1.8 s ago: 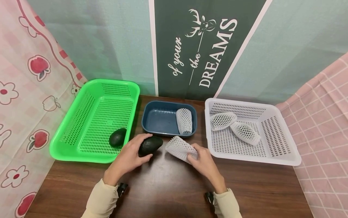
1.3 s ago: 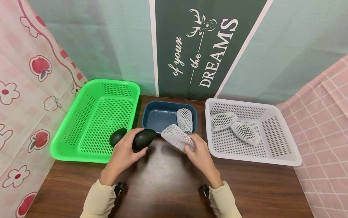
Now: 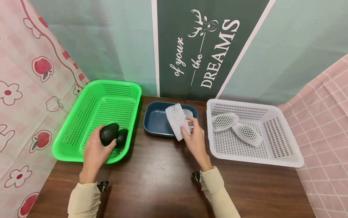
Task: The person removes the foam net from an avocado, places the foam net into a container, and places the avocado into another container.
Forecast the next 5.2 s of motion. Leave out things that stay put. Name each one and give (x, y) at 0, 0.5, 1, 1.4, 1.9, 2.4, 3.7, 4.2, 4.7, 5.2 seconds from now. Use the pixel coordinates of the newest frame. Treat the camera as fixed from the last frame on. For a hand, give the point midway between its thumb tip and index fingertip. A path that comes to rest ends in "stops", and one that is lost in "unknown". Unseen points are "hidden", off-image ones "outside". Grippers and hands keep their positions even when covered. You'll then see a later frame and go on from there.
dark avocado: (109, 133) (106, 134) (106, 134) (105, 135) (106, 136) (107, 138) (91, 140) stops
white foam net: (177, 121) (176, 118) (178, 119) (179, 116) (174, 119) (164, 121) stops
left hand: (111, 133) (106, 135) (106, 135) (105, 136) (105, 137) (108, 138) (112, 134) (129, 132) (139, 136) (138, 136)
right hand: (187, 123) (184, 122) (182, 120) (181, 121) (179, 125) (180, 125) (186, 128) (190, 126) (197, 123) (212, 120)

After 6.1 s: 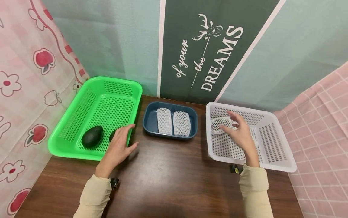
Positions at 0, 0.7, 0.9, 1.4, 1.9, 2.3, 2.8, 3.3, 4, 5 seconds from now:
dark avocado: (221, 125) (221, 125) (221, 125) (221, 125) (223, 124) (223, 124) (223, 123) (225, 120) (227, 120) (212, 129)
white foam net: (221, 125) (221, 125) (221, 125) (221, 125) (223, 122) (223, 122) (223, 122) (225, 120) (227, 119) (213, 129)
right hand: (228, 119) (229, 113) (228, 112) (224, 122) (224, 125) (225, 126) (225, 124) (227, 122) (228, 121) (214, 132)

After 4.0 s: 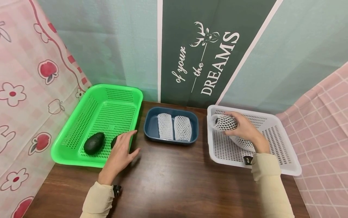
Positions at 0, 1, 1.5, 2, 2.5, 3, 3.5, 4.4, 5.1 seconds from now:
dark avocado: (226, 123) (212, 133) (204, 140) (198, 146) (193, 152) (187, 157) (179, 163) stops
white foam net: (225, 123) (209, 133) (202, 140) (196, 146) (191, 152) (185, 157) (178, 163) stops
right hand: (228, 124) (214, 135) (206, 142) (200, 148) (195, 154) (189, 159) (181, 166) (182, 166) (185, 167)

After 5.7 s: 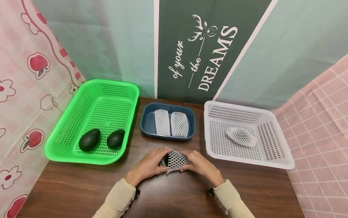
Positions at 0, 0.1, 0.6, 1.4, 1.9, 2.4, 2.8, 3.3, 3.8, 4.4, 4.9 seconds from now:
dark avocado: (173, 160) (173, 160) (170, 162) (163, 156) (154, 147) (132, 138) (119, 136) (106, 134) (103, 133) stops
white foam net: (176, 161) (176, 161) (176, 163) (177, 156) (179, 149) (175, 143) (171, 133) (167, 123) (162, 116) (150, 116) (149, 116)
left hand: (174, 161) (175, 161) (175, 163) (167, 159) (154, 150) (132, 140) (119, 139) (104, 137) (103, 136) (108, 135) (108, 135)
right hand: (181, 163) (182, 163) (182, 164) (186, 159) (188, 154) (182, 147) (177, 137) (173, 124) (167, 118) (157, 121) (155, 121)

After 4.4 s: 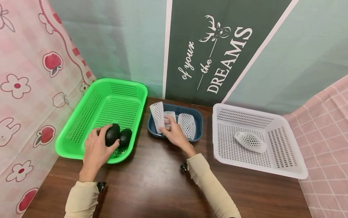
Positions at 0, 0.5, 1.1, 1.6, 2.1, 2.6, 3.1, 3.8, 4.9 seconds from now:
dark avocado: (112, 134) (112, 134) (110, 137) (108, 139) (110, 140) (104, 146) stops
left hand: (116, 134) (116, 134) (113, 135) (111, 138) (111, 140) (115, 133) (135, 134) (140, 137) (139, 137)
right hand: (164, 122) (163, 122) (160, 127) (163, 125) (166, 126) (173, 125) (179, 126) (197, 127) (239, 132)

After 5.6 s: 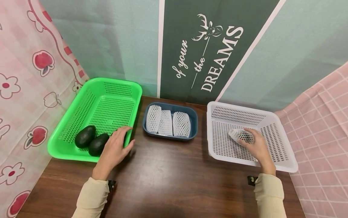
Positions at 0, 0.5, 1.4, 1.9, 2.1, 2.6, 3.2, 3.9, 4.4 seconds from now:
avocado in white foam net: (243, 136) (241, 137) (239, 139) (241, 137) (242, 135) (238, 133) (232, 132) (224, 135) (210, 141)
right hand: (247, 135) (247, 137) (246, 142) (247, 139) (246, 137) (242, 135) (235, 134) (225, 135) (212, 141)

